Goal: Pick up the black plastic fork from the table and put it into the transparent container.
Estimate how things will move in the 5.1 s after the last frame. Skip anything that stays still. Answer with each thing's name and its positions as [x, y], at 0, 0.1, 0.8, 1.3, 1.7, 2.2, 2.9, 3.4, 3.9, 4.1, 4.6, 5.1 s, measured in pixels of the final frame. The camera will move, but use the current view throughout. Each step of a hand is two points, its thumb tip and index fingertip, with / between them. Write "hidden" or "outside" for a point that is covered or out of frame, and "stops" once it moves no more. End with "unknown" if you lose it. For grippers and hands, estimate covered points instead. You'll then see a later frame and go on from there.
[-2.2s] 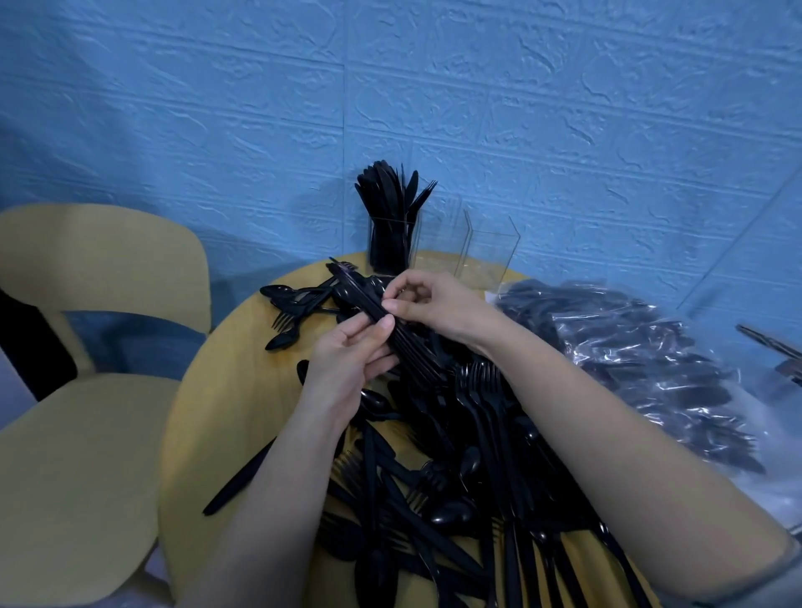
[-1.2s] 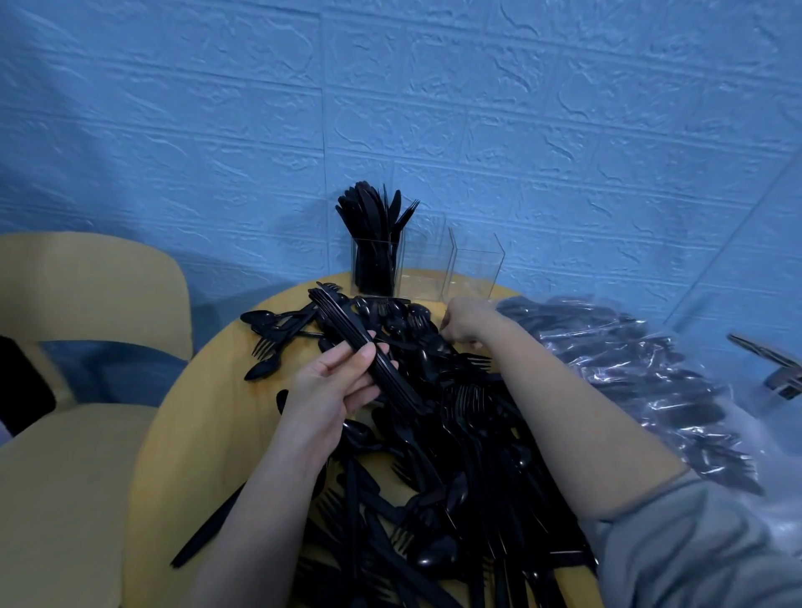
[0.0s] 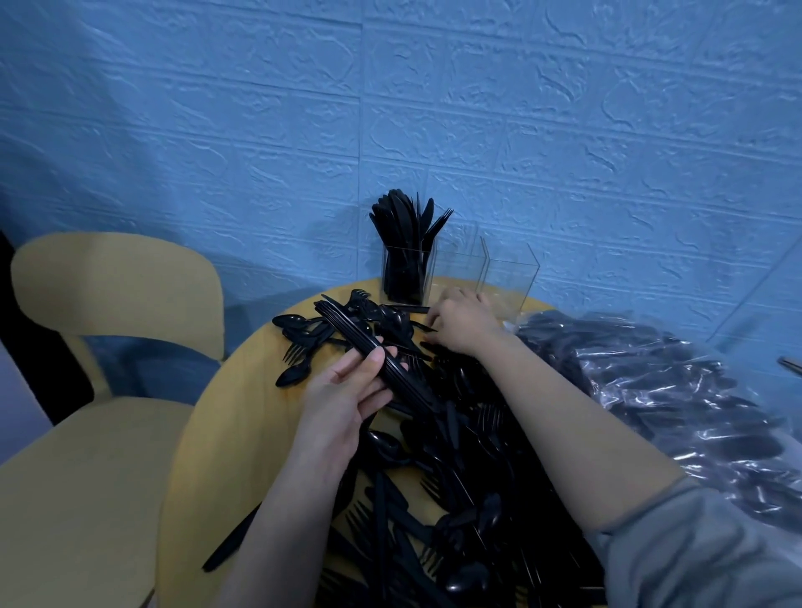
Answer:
bunch of black plastic knives: [376, 353] [375, 354] [349, 353] [355, 352] [334, 355] [331, 353] [268, 354] [297, 366] [384, 264] [412, 256] [471, 204] [435, 221]
left hand: [382, 350]/[388, 337] [380, 349]/[387, 337] [355, 345]/[362, 338] [359, 344]/[366, 337] [338, 345]/[340, 339] [334, 346]/[339, 338] [275, 347]/[277, 339] [306, 363]/[311, 355] [389, 274]/[387, 280] [409, 270]/[408, 257] [391, 250]/[404, 232] [392, 255]/[406, 237]
right hand: [422, 331]/[428, 321] [422, 329]/[432, 321] [457, 326]/[467, 322] [451, 332]/[456, 336] [395, 323]/[407, 320] [451, 319]/[455, 314] [400, 332]/[397, 329] [430, 333]/[428, 321] [356, 237]/[369, 242] [408, 227]/[414, 247] [498, 178]/[486, 195] [431, 201]/[439, 219]

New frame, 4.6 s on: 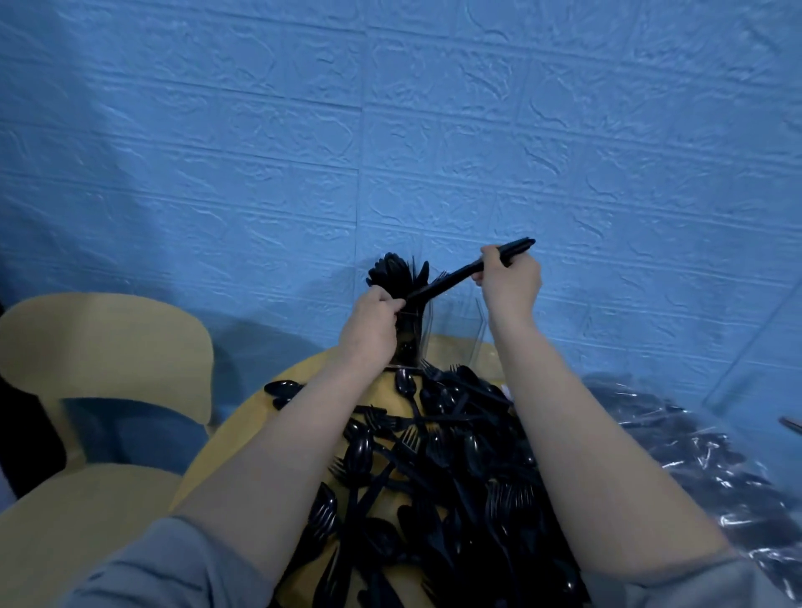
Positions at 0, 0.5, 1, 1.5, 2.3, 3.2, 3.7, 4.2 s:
bunch of black plastic knives: [466, 271] [431, 286] [414, 302] hidden hidden hidden hidden hidden
left hand: [387, 315]/[400, 295] [388, 319]/[402, 300] [384, 324]/[400, 305] [384, 336]/[397, 310] outside outside outside outside
right hand: [491, 248]/[480, 262] [426, 266]/[435, 285] [408, 292]/[423, 275] [419, 306]/[440, 280] outside outside [383, 607]/[385, 566] outside

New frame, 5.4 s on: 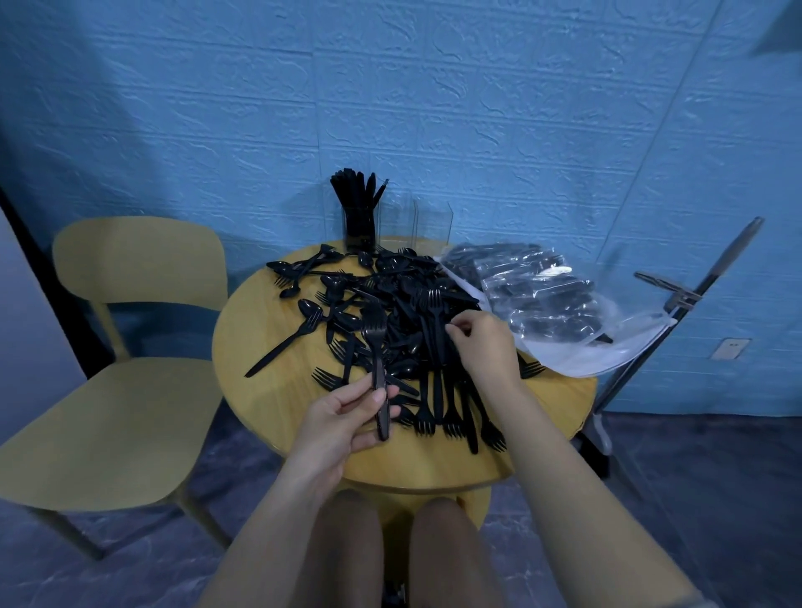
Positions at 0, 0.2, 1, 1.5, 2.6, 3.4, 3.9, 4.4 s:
black plastic fork: [437, 331] [434, 331] [388, 371] hidden hidden hidden hidden hidden
black plastic fork: hidden hidden hidden [427, 325] [435, 301] hidden hidden hidden
black plastic fork: hidden hidden hidden hidden hidden [421, 327] [426, 329] [383, 348]
right hand: [448, 324]/[452, 322] [433, 330]/[445, 328] [388, 371]/[383, 375] [378, 369]/[378, 374] [439, 312]/[437, 313] [407, 341]/[410, 345] [422, 331]/[432, 332] [382, 360]/[382, 361]

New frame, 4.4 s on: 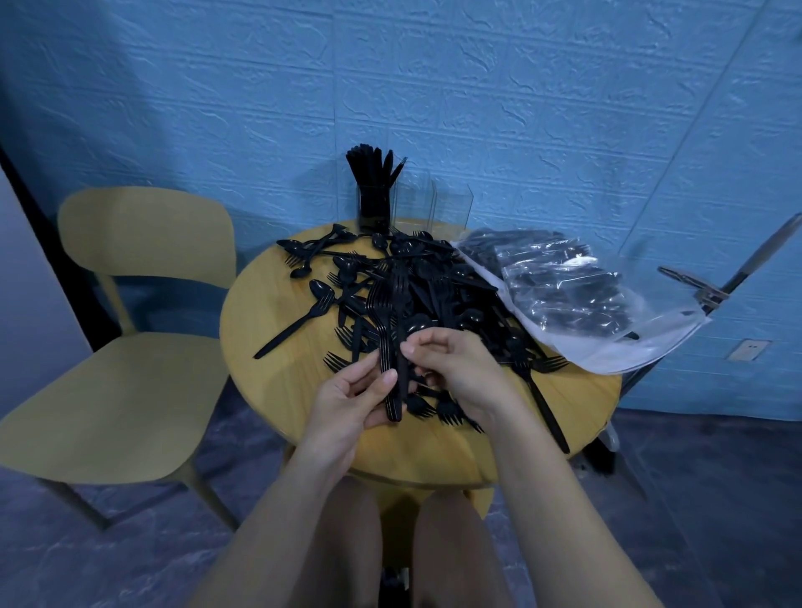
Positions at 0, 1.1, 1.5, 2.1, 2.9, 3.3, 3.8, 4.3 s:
stack of black plastic forks: [388, 352] [408, 365] [424, 361] [422, 363] [443, 360] [427, 354] [416, 355] [408, 355]
black plastic fork: [543, 404] [542, 403] [538, 399] [493, 362] [462, 362] hidden hidden hidden
black plastic fork: hidden [503, 402] [503, 402] [503, 402] [503, 402] [503, 402] [517, 389] [497, 342]
left hand: [397, 376]/[397, 350] [415, 384]/[405, 351] [429, 383]/[418, 353] [428, 380]/[422, 355] [449, 375]/[443, 352] [430, 370]/[432, 353] [421, 372]/[426, 356] [414, 370]/[418, 355]
right hand: [399, 347]/[399, 349] [534, 392]/[543, 390] [525, 381]/[528, 379] [488, 360]/[492, 360] [436, 351]/[442, 360] [497, 368]/[505, 367] [504, 370]/[504, 365] [487, 341]/[482, 330]

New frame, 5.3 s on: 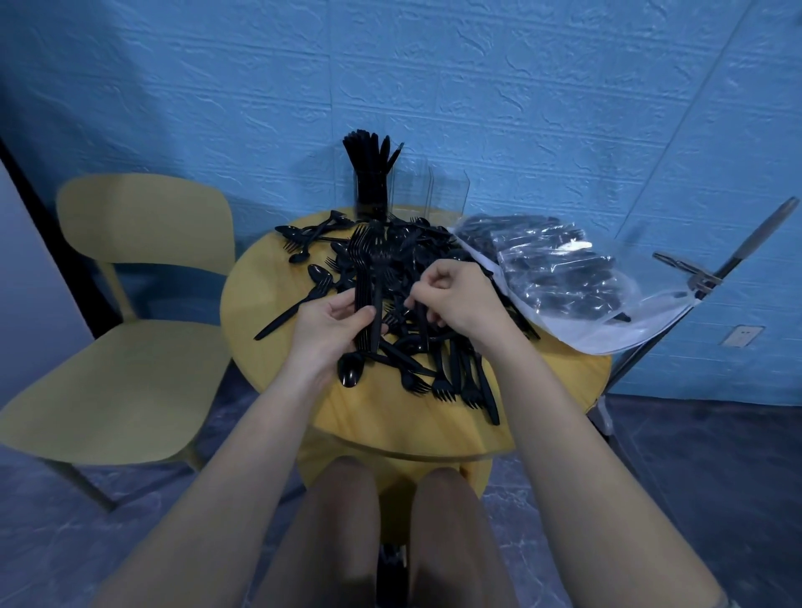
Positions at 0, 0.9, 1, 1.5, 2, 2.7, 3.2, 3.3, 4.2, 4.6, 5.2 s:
stack of black plastic forks: [366, 295] [321, 284] [306, 290] [291, 302] [307, 311] [313, 314] [341, 308] [339, 307] [318, 317] [334, 314] [328, 306]
black plastic fork: hidden hidden hidden [376, 334] [376, 334] [392, 330] [349, 295] [348, 298] hidden hidden hidden
black plastic fork: hidden hidden hidden hidden hidden hidden hidden hidden [404, 348] [371, 301] [346, 305]
left hand: [376, 307]/[382, 290] [330, 301]/[333, 284] [318, 307]/[320, 294] [304, 319]/[305, 306] [319, 328]/[321, 314] [323, 331]/[323, 314] [352, 323]/[354, 303] [349, 322]/[352, 301] [326, 332]/[330, 316] [342, 326]/[352, 313] [330, 320]/[342, 308]
right hand: [409, 290]/[416, 295] [363, 291]/[364, 293] [375, 314]/[356, 311] [371, 306]/[362, 299] [405, 293]/[397, 287] [387, 314]/[396, 317] [351, 295]/[353, 297] [349, 300]/[352, 301] [384, 335]/[384, 334] [361, 289]/[354, 283] [338, 310]/[330, 301]

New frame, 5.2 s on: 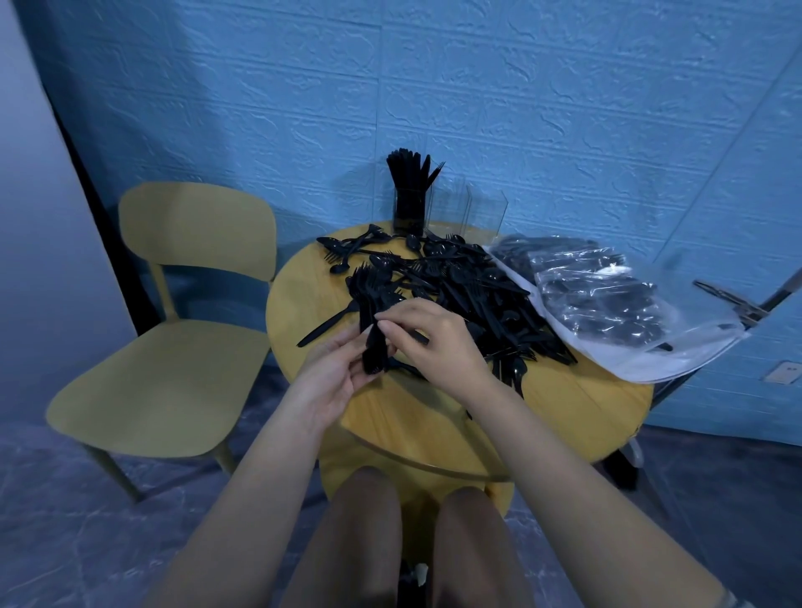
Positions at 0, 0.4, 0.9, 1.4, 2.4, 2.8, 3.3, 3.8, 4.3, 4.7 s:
stack of black plastic forks: [373, 318] [383, 318] [377, 314] [334, 316] [333, 318] [304, 306] [322, 278] [414, 247] [445, 198] [467, 149]
black plastic fork: [417, 371] [417, 371] [417, 371] [414, 370] [336, 318] hidden hidden hidden hidden hidden
black plastic fork: [333, 318] [333, 318] [333, 318] [333, 318] [328, 310] [327, 308] [371, 250] [427, 223] hidden hidden
left hand: [375, 332]/[387, 320] [391, 330]/[398, 317] [381, 323]/[391, 311] [343, 330]/[350, 319] [343, 332]/[345, 322] [313, 319]/[317, 311] [333, 292]/[337, 283] [421, 260]/[426, 250] [452, 213]/[454, 200] [462, 157]/[466, 158]
right hand: [383, 323]/[376, 314] [393, 313]/[394, 307] [376, 312]/[381, 298] [398, 372]/[402, 356] [347, 291]/[351, 298] [348, 307]/[338, 306] [394, 253]/[385, 249] [422, 231]/[430, 223] [453, 191]/[449, 195] [474, 145]/[475, 145]

